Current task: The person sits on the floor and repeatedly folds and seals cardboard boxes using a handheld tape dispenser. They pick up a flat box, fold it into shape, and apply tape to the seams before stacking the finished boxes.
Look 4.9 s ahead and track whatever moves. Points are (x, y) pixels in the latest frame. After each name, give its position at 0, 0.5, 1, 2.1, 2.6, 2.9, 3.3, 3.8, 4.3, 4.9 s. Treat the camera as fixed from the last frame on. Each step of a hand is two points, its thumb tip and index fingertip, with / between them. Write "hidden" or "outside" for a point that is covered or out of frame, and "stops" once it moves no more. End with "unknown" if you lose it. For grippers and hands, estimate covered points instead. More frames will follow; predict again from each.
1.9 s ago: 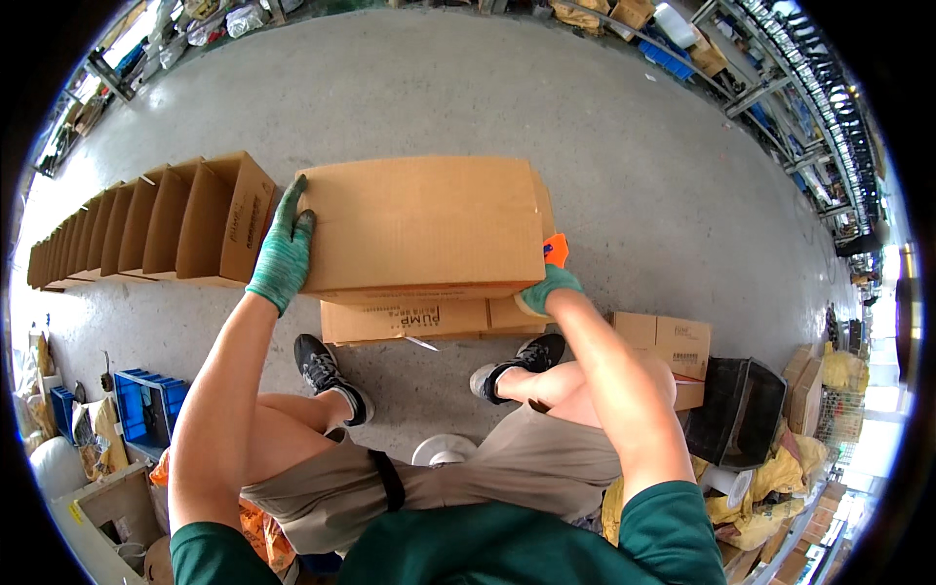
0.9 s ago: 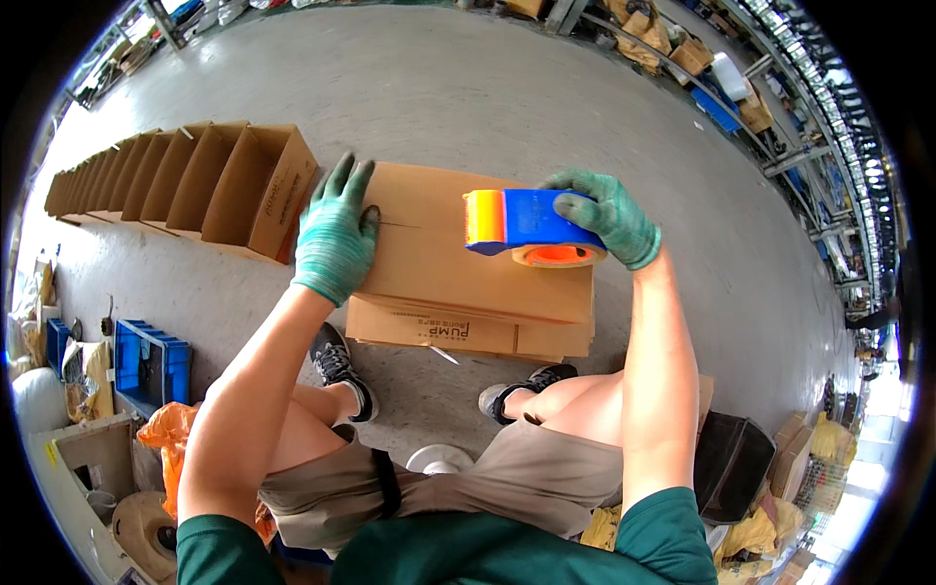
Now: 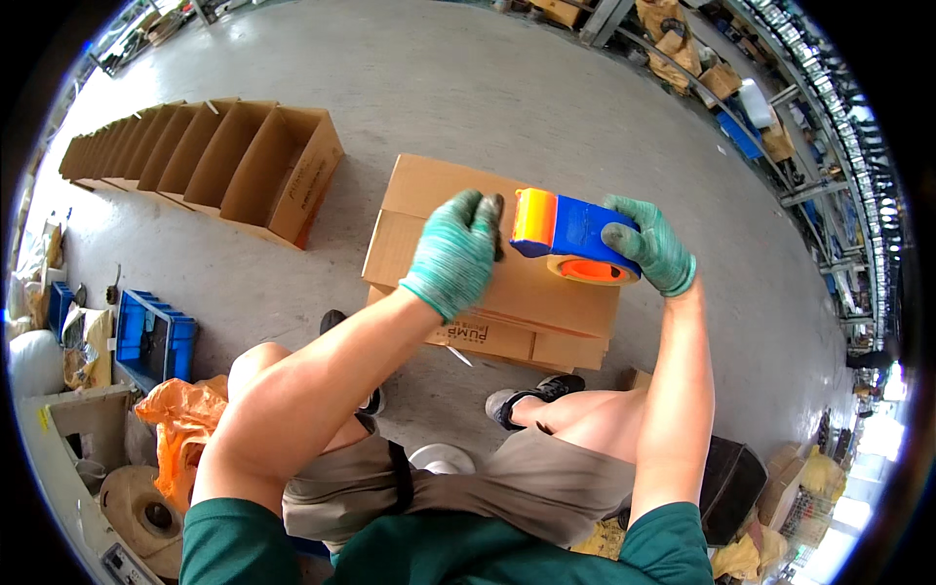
blue and orange tape dispenser: (575, 237) (538, 235) (548, 237) (653, 286) (614, 304) (616, 307) (625, 319) stops
brown cardboard box: (490, 249) (490, 249) (496, 254) (526, 253) (511, 256) (506, 257) (516, 253) (506, 260) (486, 193) (337, 161)
left hand: (494, 199)/(494, 221) (346, 188)/(362, 194) (406, 190)/(413, 173) (425, 215)/(420, 184) (428, 220)/(420, 181) (426, 215)/(425, 185) (413, 204)/(403, 164) (375, 172)/(404, 200) (341, 160)/(360, 180) (278, 222)/(284, 222)
right hand: (602, 232)/(603, 237) (561, 230)/(577, 233) (557, 231)/(560, 212) (637, 285)/(635, 264) (598, 282)/(585, 275) (631, 244)/(638, 234) (473, 195)/(494, 161) (630, 223)/(609, 224) (607, 247)/(620, 191) (598, 222)/(617, 173)

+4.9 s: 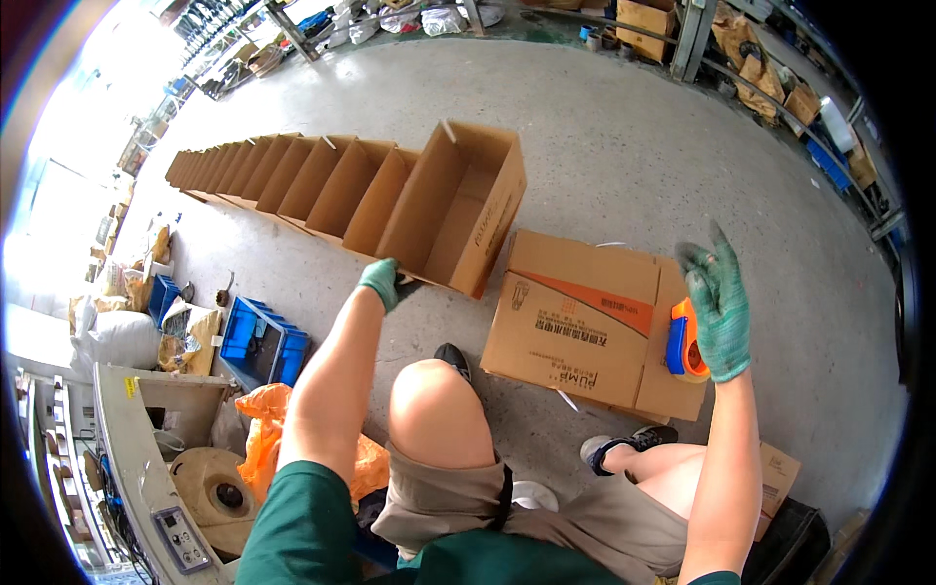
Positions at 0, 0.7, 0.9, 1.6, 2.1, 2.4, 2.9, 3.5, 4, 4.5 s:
blue and orange tape dispenser: (684, 342) (676, 310) (667, 310) (669, 315) (687, 334) (688, 334) (700, 355) (707, 399) stops
brown cardboard box: (453, 209) (455, 208) (446, 216) (373, 196) (383, 210) stops
brown cardboard box: (595, 322) (595, 322) (595, 322) (595, 322) (598, 323) (605, 321) (587, 241) (581, 265) (612, 270) (624, 284)
row of open cardboard boxes: (285, 178) (285, 178) (299, 176) (298, 165) (294, 182) stops
left hand: (396, 259)/(401, 259) (506, 266)/(499, 261) (484, 278)/(494, 256) (411, 216)/(413, 221) (495, 283)/(498, 283) (511, 282)/(503, 282) (439, 200)/(442, 176) (430, 229)/(435, 198) (497, 292)/(502, 235) (526, 264)/(526, 249)
right hand: (692, 275)/(708, 225) (652, 342)/(645, 295) (652, 348)/(644, 301) (660, 339)/(658, 313) (673, 373)/(674, 346) (665, 355)/(661, 342) (667, 355)/(676, 342) (698, 288)/(709, 244) (697, 304)/(688, 276) (711, 293)/(703, 271)

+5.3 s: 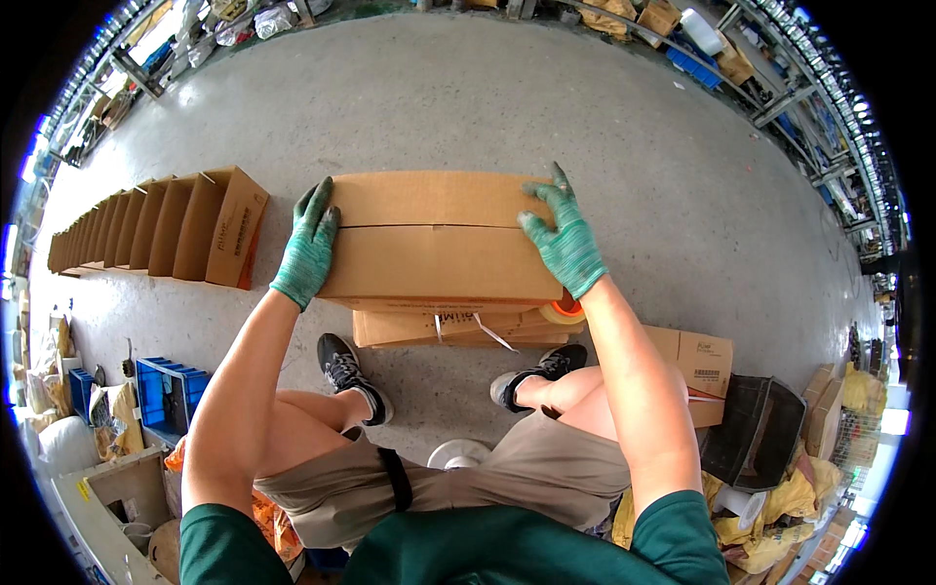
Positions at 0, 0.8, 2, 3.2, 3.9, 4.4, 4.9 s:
blue and orange tape dispenser: (563, 309) (574, 263) (476, 217) (433, 223) (604, 230) (622, 251) (582, 247)
left hand: (332, 210)/(328, 181) (341, 215)/(333, 183) (395, 207)/(417, 236) (339, 228)/(343, 231) (343, 203)/(358, 187) (370, 216)/(356, 187) (375, 223)/(356, 186)
right hand: (522, 221)/(528, 188) (554, 255)/(552, 257) (535, 204)/(528, 205) (475, 229)/(502, 218) (626, 236)/(643, 235) (618, 252)/(615, 226) (560, 242)/(554, 241)

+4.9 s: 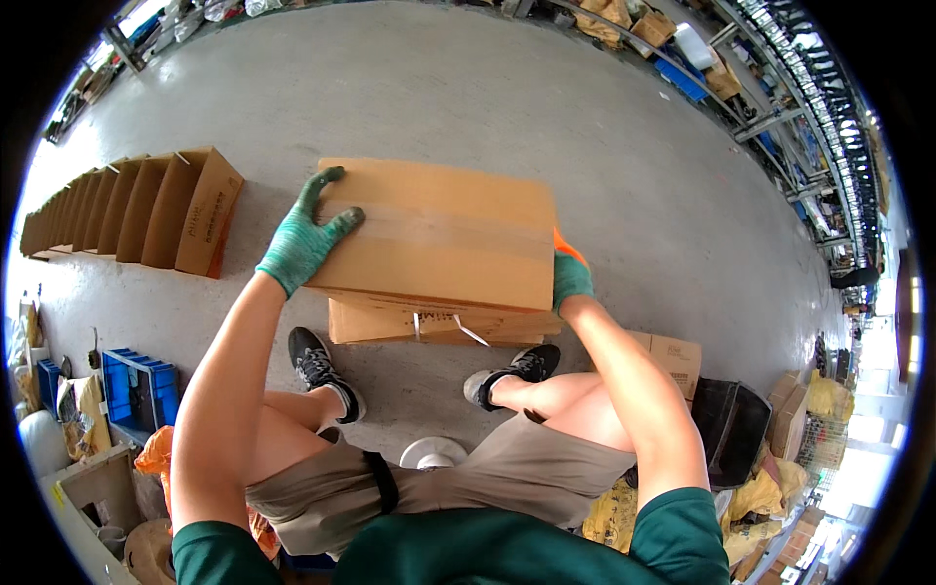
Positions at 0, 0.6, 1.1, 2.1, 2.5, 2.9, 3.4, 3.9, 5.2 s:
blue and orange tape dispenser: (567, 250) (519, 277) (519, 277) (519, 277) (519, 277) (482, 243) (469, 221) (466, 247) (541, 251)
brown cardboard box: (193, 211) (193, 211) (193, 211) (193, 211) (193, 211) (193, 211) (193, 211) (171, 208) hidden
brown cardboard box: (434, 235) (440, 233) (442, 233) (294, 159) (246, 196) (241, 195) (219, 196) (225, 211) (179, 214)
row of open cardboard boxes: (116, 211) (116, 211) (116, 211) (116, 211) (116, 211) (116, 211) (116, 211) (116, 190) (125, 211)
left hand: (362, 215)/(343, 174) (357, 209)/(343, 168) (330, 192)/(336, 200) (203, 220)/(214, 217) (219, 280)/(204, 265) (265, 234)/(267, 212) (261, 232)/(261, 213) (275, 209)/(268, 200) (351, 262)/(332, 257)
right hand: (543, 243)/(537, 242) (371, 175)/(382, 141) (543, 191)/(556, 176) (527, 199)/(539, 127) (528, 237)/(531, 189) (523, 250)/(516, 217) (505, 253)/(493, 231) (495, 233)/(492, 226) (504, 269)/(504, 273)

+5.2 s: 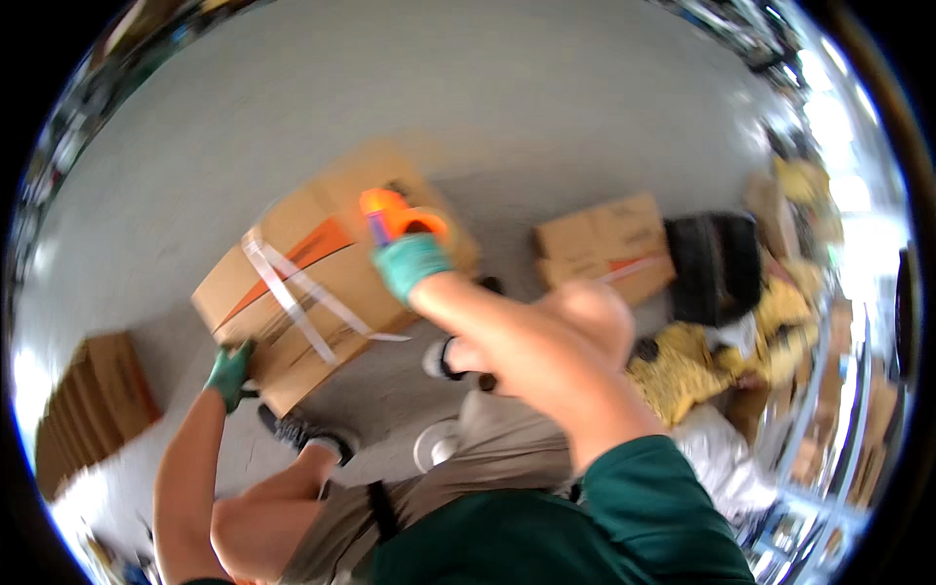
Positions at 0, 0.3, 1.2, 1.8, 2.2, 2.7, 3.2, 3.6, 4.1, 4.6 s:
blue and orange tape dispenser: (401, 219) (395, 211) (657, 262) (628, 250) (627, 257) (620, 228) (598, 385) (578, 383) (620, 319) (652, 172)
bundle of flat cardboard boxes: (607, 252) (607, 252) (607, 252) (607, 252) (607, 252) (607, 252) (599, 279) (598, 275) (622, 224) (466, 136)
white plastic strap: (626, 271) (626, 271) (626, 271) (626, 271) (626, 271) (626, 271) (615, 283) (615, 278) (688, 200) (550, 82)
left hand: (252, 339)/(241, 339) (231, 337)/(208, 326) (261, 325)/(254, 307) (256, 365)/(247, 347) (285, 344)/(276, 321) (492, 277)/(493, 264) (562, 300)/(562, 297) (570, 296)/(564, 296) (682, 208)/(667, 218) outside
right hand: (386, 251)/(390, 252) (373, 248)/(365, 234) (639, 289)/(634, 283) (622, 277)/(622, 276) (623, 295)/(623, 286) (609, 270)/(613, 265) (587, 382)/(587, 381) (573, 377)/(573, 376) (643, 307)/(644, 293) (675, 170)/(680, 149)

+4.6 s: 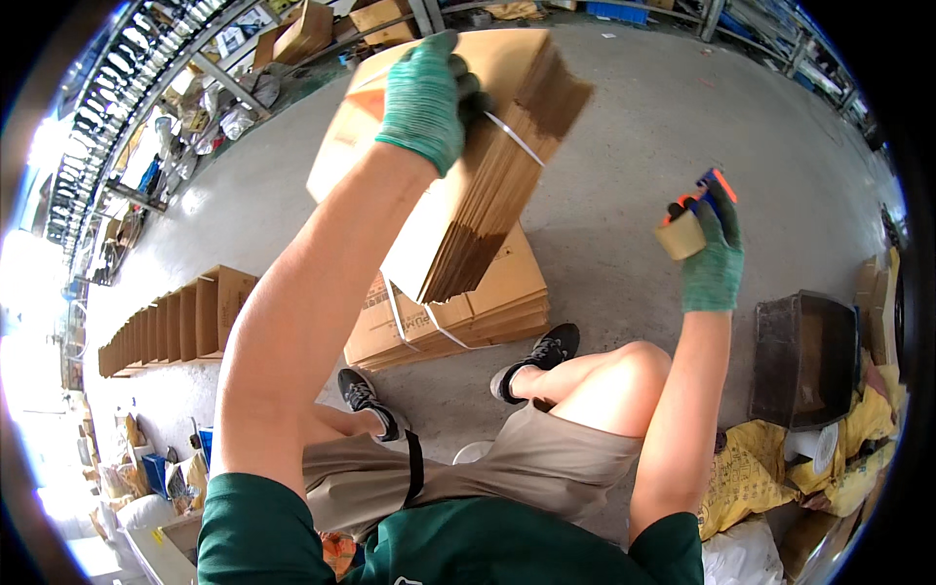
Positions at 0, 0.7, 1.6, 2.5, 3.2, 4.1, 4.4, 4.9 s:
blue and orange tape dispenser: (693, 215) (611, 218) (555, 201) (426, 296) (463, 243) (516, 235) (451, 270) (423, 279)
bundle of flat cardboard boxes: (450, 161) (393, 257) (398, 263) (335, 307) stops
brown cardboard box: hidden (394, 253) (405, 262) (368, 287) (368, 287) (283, 239) (285, 244) (253, 265)
white plastic strap: (500, 126) (403, 222) (408, 235) (322, 239) (293, 307) (300, 338) stops
left hand: (454, 41)/(459, 51) (358, 216)/(368, 213) (384, 239)/(376, 253) (351, 238)/(374, 241) (279, 309)/(282, 297) (227, 292)/(221, 274) (233, 292)/(226, 272) (238, 296)/(233, 272)
right hand: (701, 206)/(710, 186) (603, 221)/(605, 197) (554, 207)/(556, 186) (411, 289)/(417, 276) (469, 280)/(462, 257) (503, 267)/(507, 241) (457, 246)/(463, 208) (394, 179)/(343, 157)

